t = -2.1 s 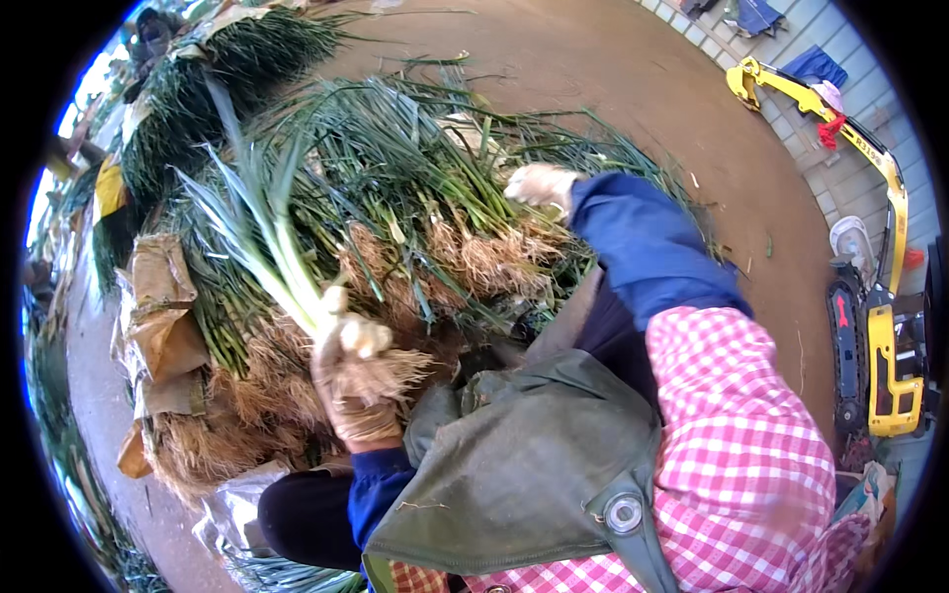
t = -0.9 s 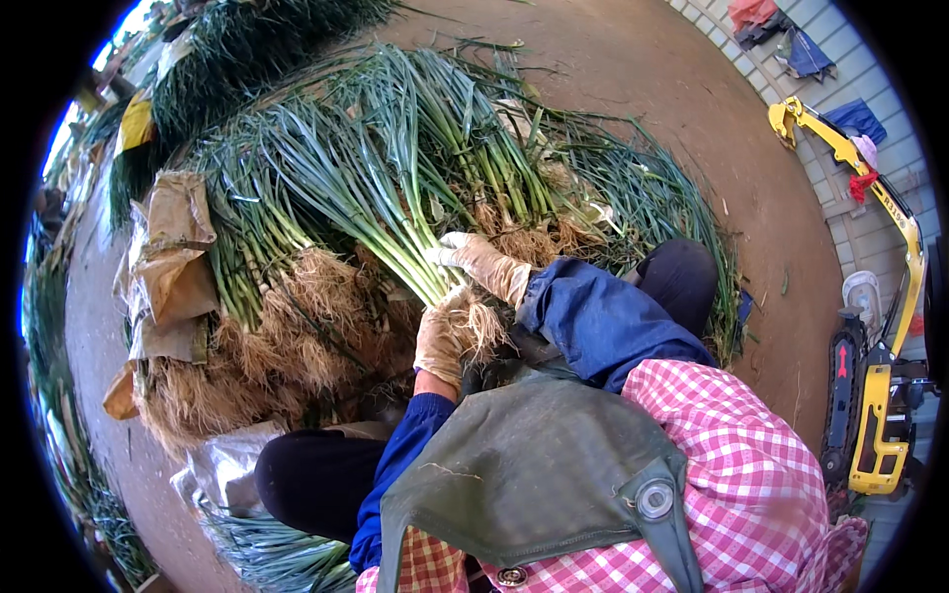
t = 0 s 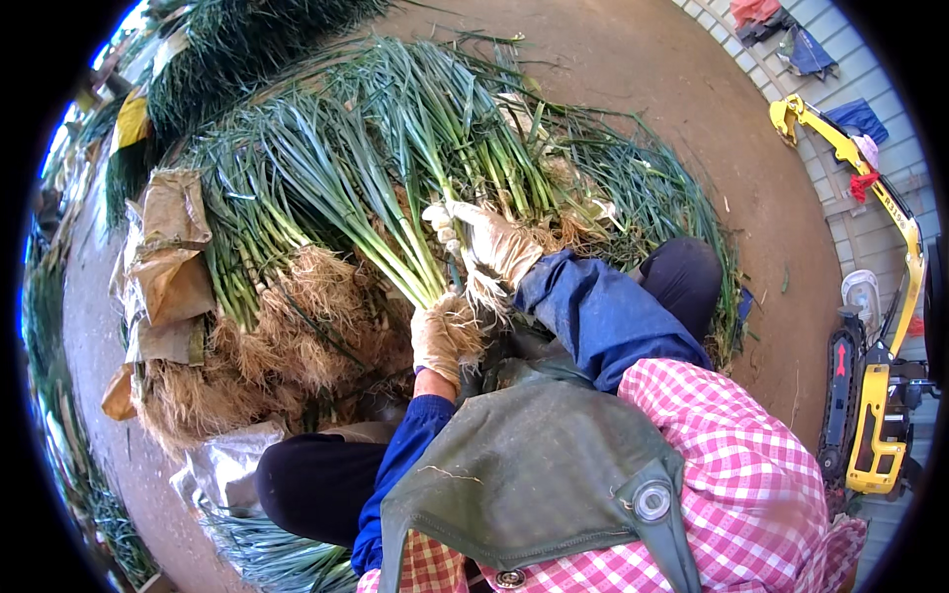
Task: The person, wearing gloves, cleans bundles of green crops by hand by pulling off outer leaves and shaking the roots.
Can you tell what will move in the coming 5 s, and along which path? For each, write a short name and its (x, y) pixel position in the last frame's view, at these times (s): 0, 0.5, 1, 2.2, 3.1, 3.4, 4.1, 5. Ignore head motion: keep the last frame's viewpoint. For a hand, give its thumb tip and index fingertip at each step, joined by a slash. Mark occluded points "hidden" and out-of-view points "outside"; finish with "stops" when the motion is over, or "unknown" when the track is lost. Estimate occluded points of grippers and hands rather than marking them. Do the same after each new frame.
bunch of green onions: (389, 245) (380, 237) (391, 230) (375, 245) stops
left hand: (451, 295)/(452, 290) (448, 298)/(443, 293) (464, 288)/(464, 284) (439, 295)/(443, 292) (436, 289)/(445, 287) (429, 289)/(442, 285) (405, 305)/(415, 286) (437, 289)/(455, 284)
right hand: (449, 200)/(443, 212) (439, 215)/(426, 225) (449, 205)/(444, 225) (465, 208)/(454, 223) (731, 190)/(719, 190) (772, 302)/(778, 308) (430, 302)/(436, 297) (443, 198)/(446, 209)

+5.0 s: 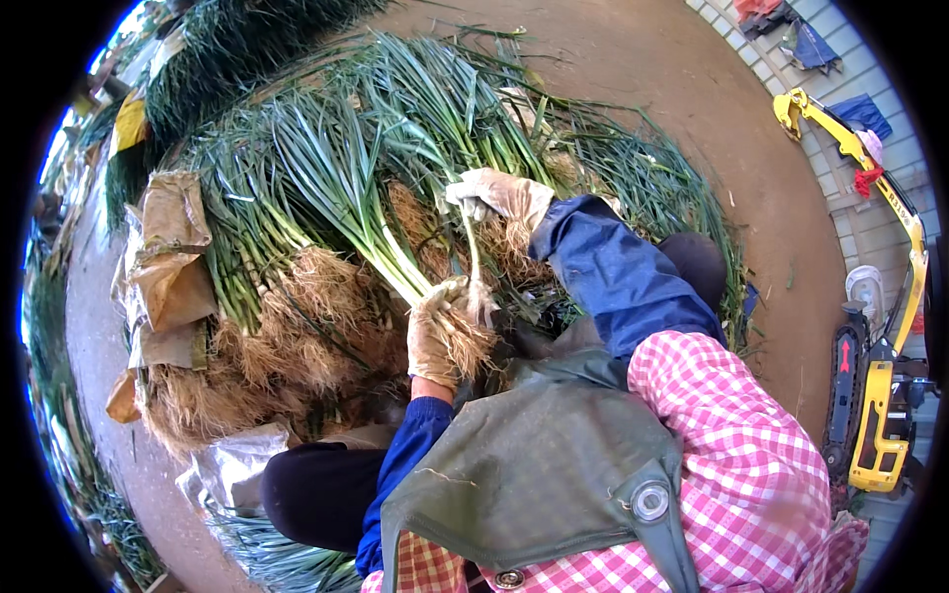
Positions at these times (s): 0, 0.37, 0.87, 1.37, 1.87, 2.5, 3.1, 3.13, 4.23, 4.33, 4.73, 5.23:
bunch of green onions: (374, 242) (390, 238) (379, 238) (387, 237) (388, 235) (383, 254) (400, 231) (377, 253) (392, 250) (387, 258) (401, 247) (347, 217)
left hand: (443, 288)/(461, 282) (459, 293)/(468, 285) (453, 292)/(456, 286) (448, 289)/(465, 270) (441, 298)/(460, 284) (448, 304)/(459, 296) (467, 288)/(481, 277) (463, 291)/(476, 281) (467, 311)/(469, 308) (465, 314)/(468, 312) (468, 313)/(469, 310) (394, 278)/(409, 250)
right hand: (449, 194)/(452, 205) (439, 219)/(452, 227) (451, 303)/(448, 297) (752, 226)/(756, 221) (442, 243)/(437, 260) (443, 317)/(447, 322) (436, 199)/(439, 202) (448, 184)/(446, 180) (371, 219)/(372, 218) (366, 219)/(369, 219) outside/(419, 6) (725, 162)/(728, 166)

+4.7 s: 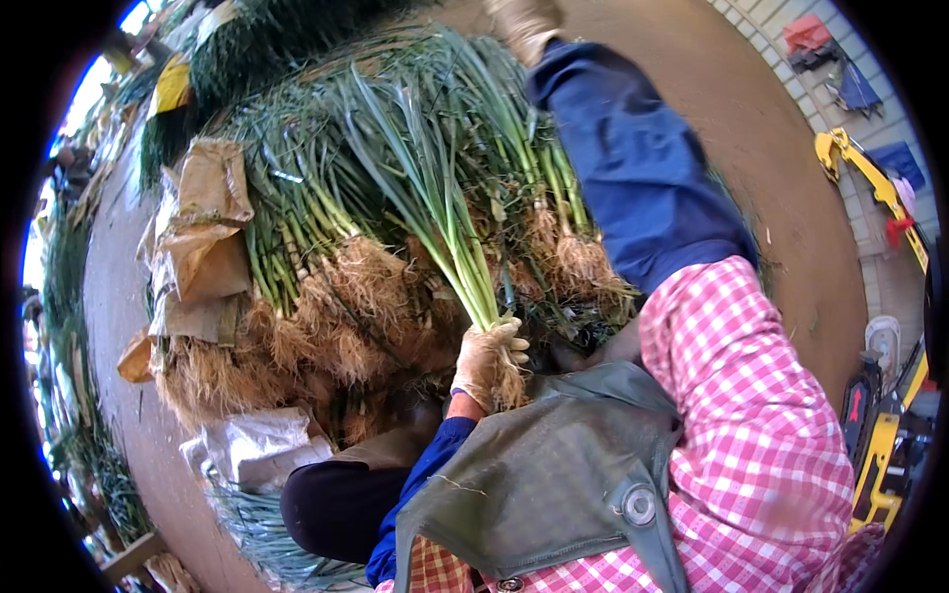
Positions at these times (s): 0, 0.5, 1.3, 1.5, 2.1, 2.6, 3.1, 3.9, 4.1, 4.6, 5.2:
bunch of green onions: (452, 249) (419, 219) (416, 217) (411, 223) (415, 242) (432, 250) (437, 255) (443, 248) (444, 250) (434, 256) (443, 248)
small bunch of green onions: (546, 170) (546, 170) (566, 132) (531, 141) (523, 185) (496, 217) (490, 224) (515, 220) (514, 222) (501, 218) (503, 198)
left hand: (513, 324)/(513, 320) (461, 288)/(476, 261) (479, 281)/(481, 271) (469, 281)/(473, 270) (485, 292)/(491, 283) (487, 313)/(500, 305) (495, 315)/(498, 310) (503, 300)/(510, 297) (513, 305)/(518, 296) (497, 301)/(508, 293) (498, 311)/(514, 291)
right hand: outside/(496, 7) (771, 202)/(774, 207) (584, 174)/(580, 177) (548, 179)/(555, 170) (519, 236)/(513, 239) (495, 239)/(481, 255) (509, 233)/(504, 229) (584, 234)/(570, 254) (577, 249)/(566, 273) (783, 224)/(749, 232) (515, 192)/(475, 206)

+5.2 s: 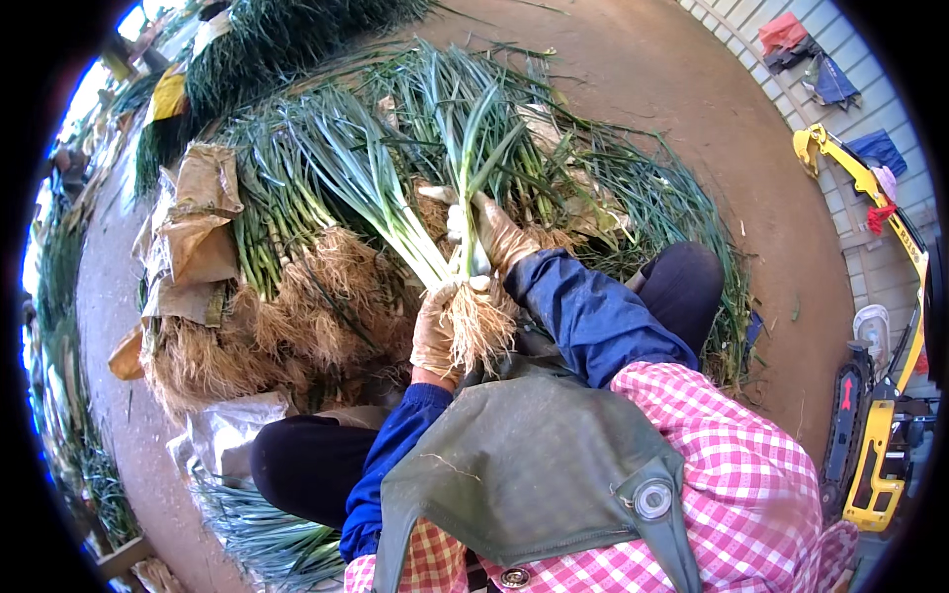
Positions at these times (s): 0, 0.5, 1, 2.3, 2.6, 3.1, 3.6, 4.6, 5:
bunch of green onions: (403, 230) (422, 233) (401, 234) (397, 237) (401, 237) (413, 239) (374, 228) (373, 244) (388, 247)
small bunch of green onions: (464, 193) (455, 217) (443, 216) (427, 207) (433, 209) hidden hidden hidden hidden
green onion stalks with roots: hidden hidden hidden hidden hidden hidden (494, 230) (480, 187) (440, 212)
left hand: (453, 284)/(470, 268) (476, 280)/(484, 276) (447, 280)/(457, 275) (446, 278)/(455, 270) (427, 266)/(452, 264) (460, 277)/(460, 273) (396, 251)/(413, 228) (451, 293)/(455, 280) (463, 294)/(461, 291)
right hand: (470, 183)/(436, 197) (461, 221)/(462, 224) (490, 283)/(499, 275) (482, 218)/(465, 227) (463, 256)/(465, 268) (466, 290)/(473, 280) (755, 222)/(746, 218) (465, 201)/(472, 205) (434, 258)/(443, 252)

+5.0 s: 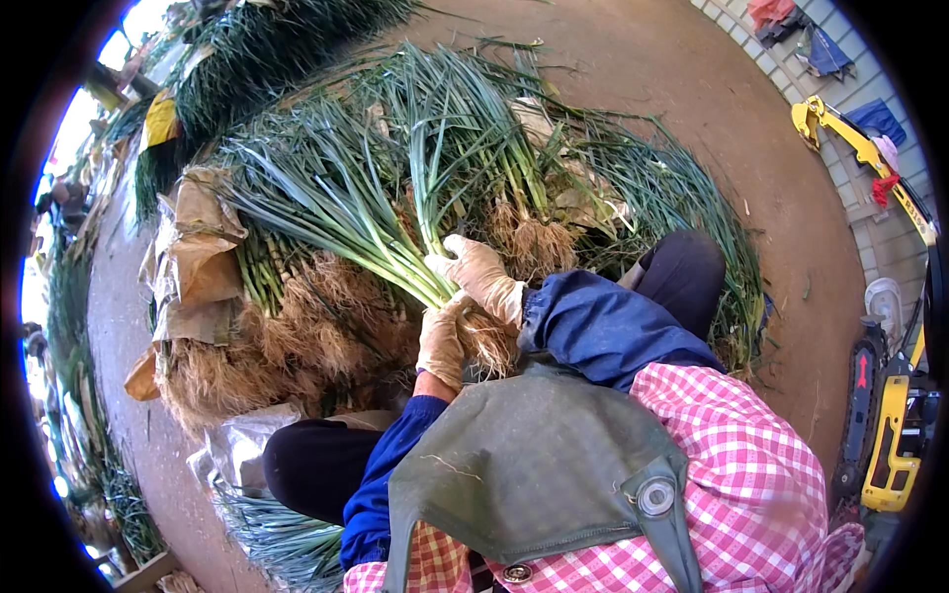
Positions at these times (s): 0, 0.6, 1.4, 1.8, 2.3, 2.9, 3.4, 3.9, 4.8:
green onion stalks with roots: (427, 219) (438, 229) (425, 224) (430, 210) (414, 217) (416, 222) (413, 229) (408, 232) hidden
left hand: (462, 296)/(460, 292) (453, 297)/(443, 286) (427, 285)/(438, 263) (444, 291)/(444, 274) (443, 289)/(444, 276) (444, 289)/(439, 278) (439, 290)/(440, 274) (440, 287)/(443, 274) (451, 288)/(459, 280)
right hand: (431, 262)/(441, 255) (440, 269)/(443, 269) (502, 196)/(511, 202) (421, 226)/(427, 237) (429, 218)/(421, 225) (429, 275)/(420, 256) (468, 294)/(471, 295) (716, 189)/(711, 166) (499, 227)/(500, 235)

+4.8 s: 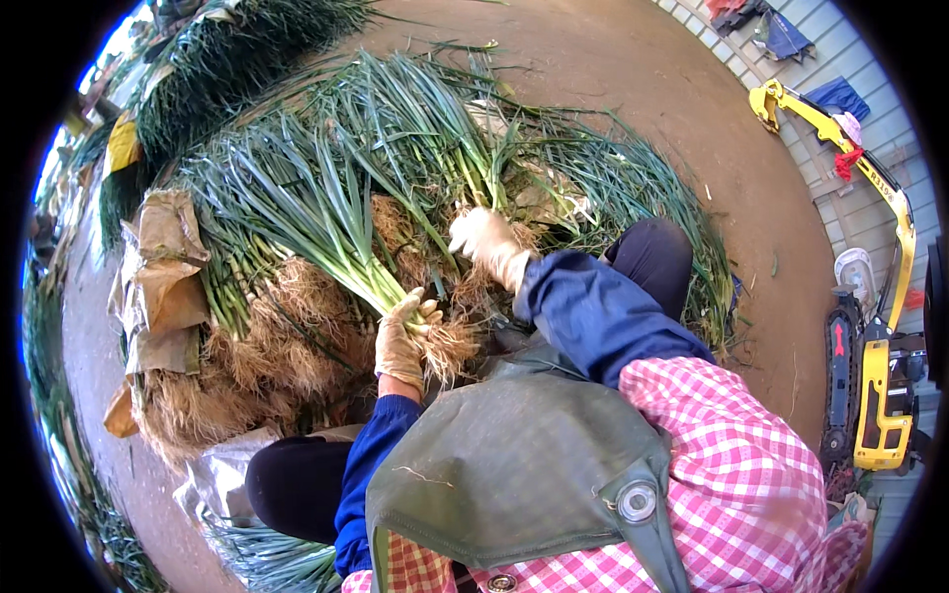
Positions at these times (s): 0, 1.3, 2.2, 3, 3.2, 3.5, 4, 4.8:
bunch of green onions: (356, 264) (348, 260) (355, 256) (344, 269) (348, 268) (348, 271) (350, 266) (329, 262)
left hand: (413, 298)/(421, 290) (397, 301)/(407, 298) (414, 305)/(417, 304) (399, 302)/(407, 294) (394, 293)/(409, 286) (385, 287)/(410, 283) (402, 292)/(410, 285) (386, 296)/(392, 283)
right hand: (457, 232)/(458, 240) (399, 320)/(393, 313) (360, 218)/(371, 212) (563, 170)/(543, 180) (697, 179)/(701, 166) (477, 225)/(480, 229) (419, 319)/(418, 311) (395, 217)/(402, 219)

